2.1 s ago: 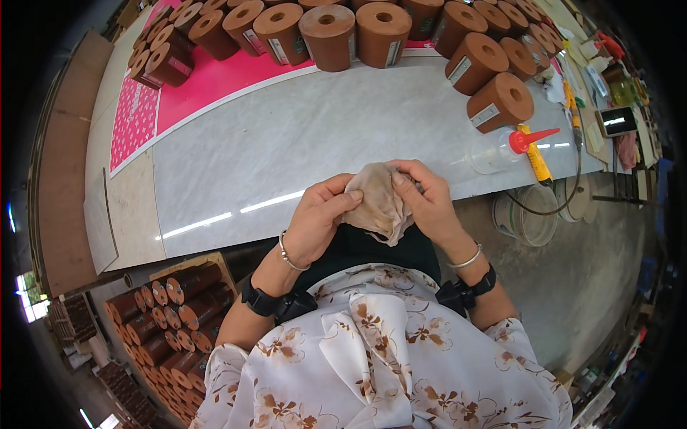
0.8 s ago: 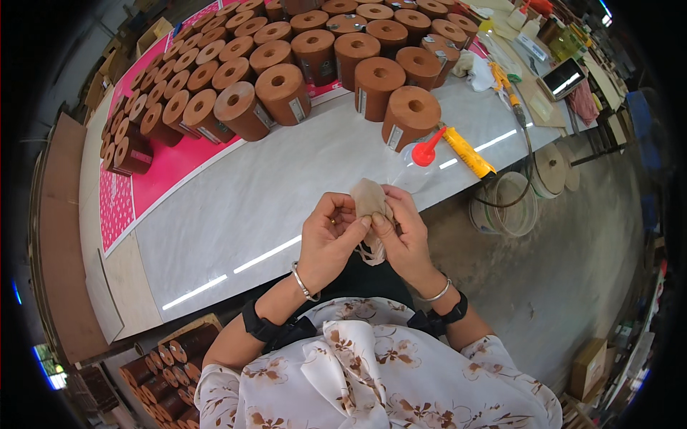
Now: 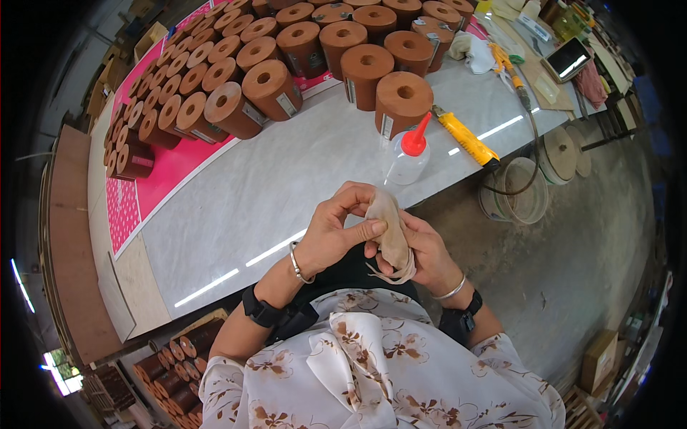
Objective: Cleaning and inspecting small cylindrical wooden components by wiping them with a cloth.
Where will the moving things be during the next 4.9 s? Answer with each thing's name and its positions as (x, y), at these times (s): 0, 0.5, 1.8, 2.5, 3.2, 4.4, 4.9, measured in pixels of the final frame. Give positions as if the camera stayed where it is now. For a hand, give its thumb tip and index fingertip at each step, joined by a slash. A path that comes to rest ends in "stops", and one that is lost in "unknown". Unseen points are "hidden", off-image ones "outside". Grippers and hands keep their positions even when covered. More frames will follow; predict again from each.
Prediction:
beige wiping cloth: (390, 231) (409, 228) (441, 197) (433, 208) (501, 208) (321, 179) (356, 187)
clear squeeze bottle with red nozzle: (407, 159) (407, 159) (349, 160) (367, 161) (422, 158) stops
brown wooden cylinder with center hole: (135, 161) (135, 161) (135, 161) (135, 161) (135, 161) (144, 160) (147, 168)
brown wooden cylinder with center hole: (115, 166) (115, 166) (115, 166) (115, 166) (115, 166) (127, 173) (131, 179)
left hand: (383, 225)/(383, 205) (398, 234)/(397, 199) (306, 179)/(348, 133) (311, 169)/(358, 134) (438, 181)/(414, 135) (137, 155)/(125, 154) (137, 169)/(126, 174)
right hand: (400, 217)/(368, 212) (421, 219)/(400, 214) (450, 190)/(429, 180) (441, 199)/(420, 192) (510, 212)/(492, 209) (320, 167)/(304, 173) (354, 173)/(335, 180)

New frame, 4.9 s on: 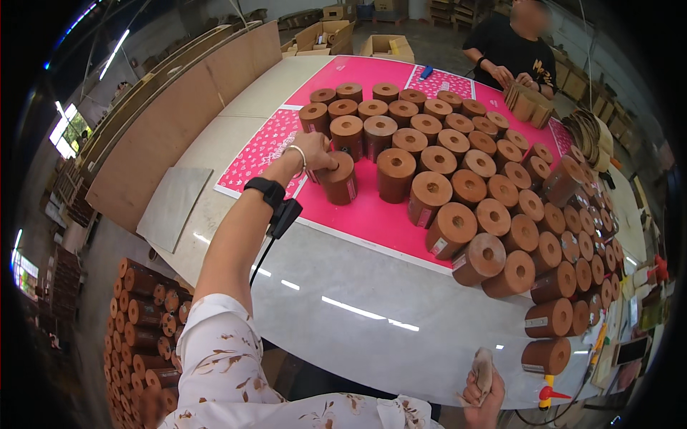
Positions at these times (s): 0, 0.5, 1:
beige wiping cloth: (483, 372) (481, 383) (478, 390)
brown wooden cylinder with center hole: (339, 179) (367, 287) (371, 285)
brown wooden cylinder with center hole: (315, 167) (361, 235) (359, 240)
left hand: (328, 166)/(314, 156) (356, 271)/(351, 242) (390, 311)/(360, 268)
right hand: (490, 364)/(475, 356) (494, 378)/(482, 374) (492, 387)/(480, 380)

